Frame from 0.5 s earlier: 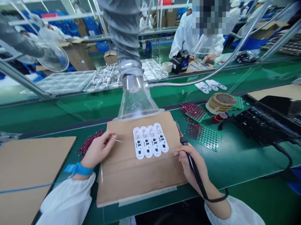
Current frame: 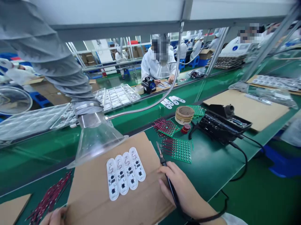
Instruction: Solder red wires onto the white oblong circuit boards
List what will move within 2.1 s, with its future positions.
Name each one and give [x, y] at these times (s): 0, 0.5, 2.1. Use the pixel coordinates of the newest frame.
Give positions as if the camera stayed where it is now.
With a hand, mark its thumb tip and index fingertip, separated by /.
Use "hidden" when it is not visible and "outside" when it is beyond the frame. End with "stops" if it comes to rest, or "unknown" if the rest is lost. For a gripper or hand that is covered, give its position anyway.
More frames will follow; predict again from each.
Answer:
black soldering iron: [166, 172] [174, 167] [204, 139]
right hand: [164, 179]/[157, 174] [168, 172]/[164, 165] [191, 134]/[192, 127]

